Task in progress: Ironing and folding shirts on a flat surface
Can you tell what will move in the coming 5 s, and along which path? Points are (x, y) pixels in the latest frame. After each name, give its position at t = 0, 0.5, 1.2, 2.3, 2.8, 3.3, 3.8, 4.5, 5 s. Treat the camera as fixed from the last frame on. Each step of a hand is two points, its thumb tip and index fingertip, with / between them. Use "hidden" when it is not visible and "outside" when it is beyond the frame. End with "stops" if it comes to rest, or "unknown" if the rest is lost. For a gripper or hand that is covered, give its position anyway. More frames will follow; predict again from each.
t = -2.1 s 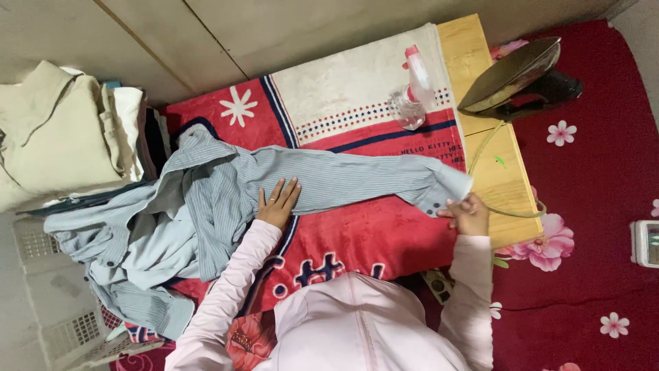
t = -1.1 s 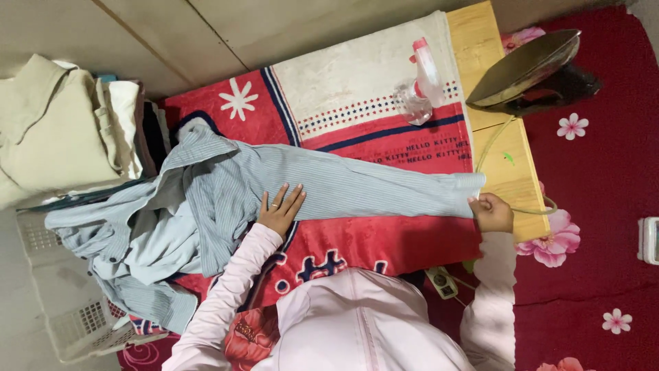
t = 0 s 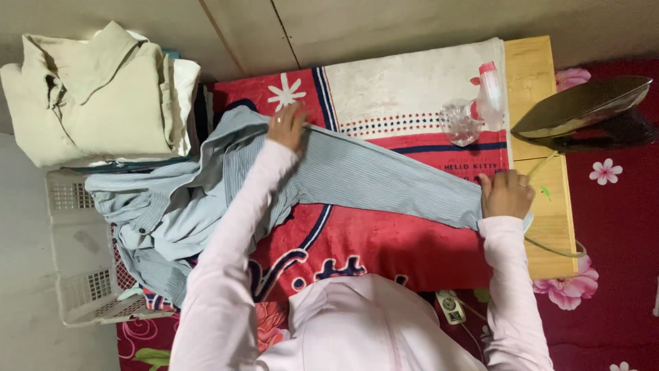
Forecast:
light blue striped shirt: (239, 175) (249, 181) (270, 175) (243, 193) (232, 190) (212, 194) (233, 185) stops
black corded clothes iron: (587, 115) (587, 115) (587, 115) (488, 204) (345, 197) (305, 160) (295, 183) (278, 155) (328, 176)
left hand: (307, 131)/(309, 117) (295, 201)/(311, 182) (386, 195)/(393, 180) (310, 154)/(314, 133) (292, 120)/(296, 113) (266, 119)/(264, 109) (267, 205)/(273, 202) (273, 227)/(268, 213) (304, 162)/(298, 143)
right hand: (479, 174)/(496, 184) (473, 217)/(455, 190) (542, 158)/(603, 151) (519, 196)/(534, 184) (351, 198)/(366, 189) (298, 155)/(310, 143) (292, 183)/(300, 181) (264, 149)/(271, 149) (325, 177)/(331, 171)

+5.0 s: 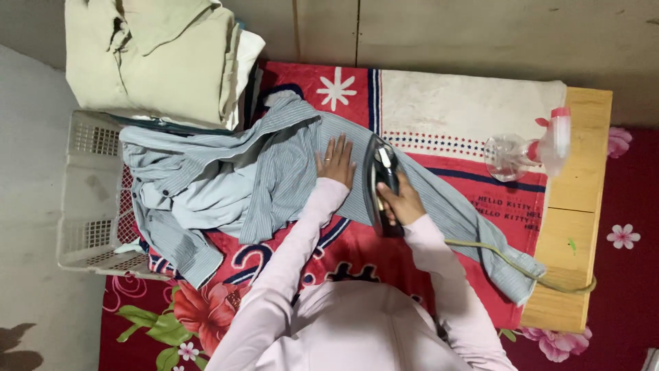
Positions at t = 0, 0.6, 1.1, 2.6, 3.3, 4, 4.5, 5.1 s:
light blue striped shirt: (280, 173) (280, 173) (280, 173) (293, 184) (304, 179) (298, 177) (299, 174) (307, 177)
black corded clothes iron: (384, 185) (395, 179) (387, 168) (455, 182) (416, 205) (379, 199) (373, 202) (379, 205)
left hand: (352, 163)/(351, 143) (343, 158)/(335, 138) (341, 159)/(338, 143) (412, 237)/(418, 230) (426, 198)/(428, 213) (391, 195)/(383, 210) (387, 198)/(378, 212) (396, 199)/(383, 214)
right hand: (378, 185)/(383, 180) (394, 177)/(392, 168) (382, 164)/(387, 149) (444, 199)/(449, 179) (483, 266)/(491, 242) (474, 307)/(491, 300) (566, 216)/(573, 220) (543, 263)/(552, 254)

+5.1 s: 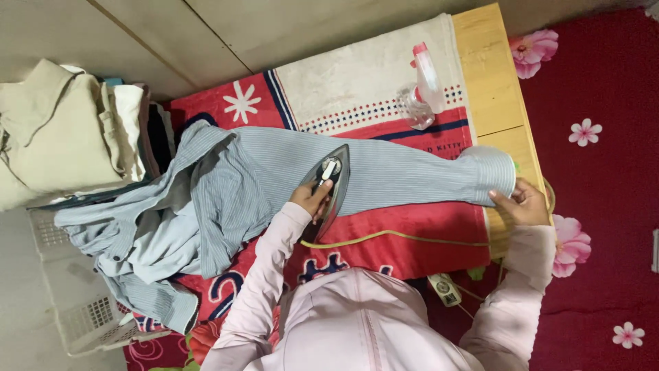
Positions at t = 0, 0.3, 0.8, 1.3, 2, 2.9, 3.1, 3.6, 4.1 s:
black corded clothes iron: (326, 192) (338, 185) (358, 179) (393, 173) (340, 191) (410, 188) (420, 185) (411, 183) (417, 183)
left hand: (330, 181)/(325, 199) (343, 176)/(337, 195) (370, 168)/(359, 187) (418, 164)/(402, 174) (357, 197)/(341, 196) (440, 199)/(417, 193) (462, 196)/(435, 192) (340, 158)/(340, 151) (296, 159)/(283, 138)
right hand: (494, 188)/(501, 177) (492, 175)/(495, 148) (496, 166)/(498, 159) (498, 160)/(516, 148) (493, 191)/(495, 188) (493, 198)/(504, 199) (494, 198)/(503, 198) (468, 190)/(468, 198) (445, 170)/(432, 164)

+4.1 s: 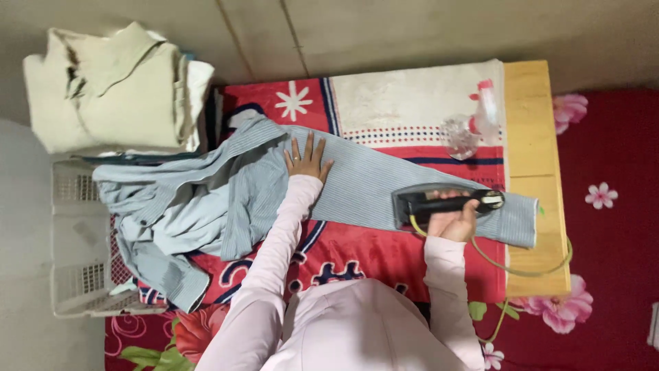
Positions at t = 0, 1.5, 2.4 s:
black corded clothes iron: (445, 206) (557, 138) (566, 152)
left hand: (333, 161)/(325, 140) (419, 212)/(416, 184) (278, 178)/(276, 167)
right hand: (476, 198)/(464, 190) (566, 173)/(566, 156) (544, 172)/(572, 165)

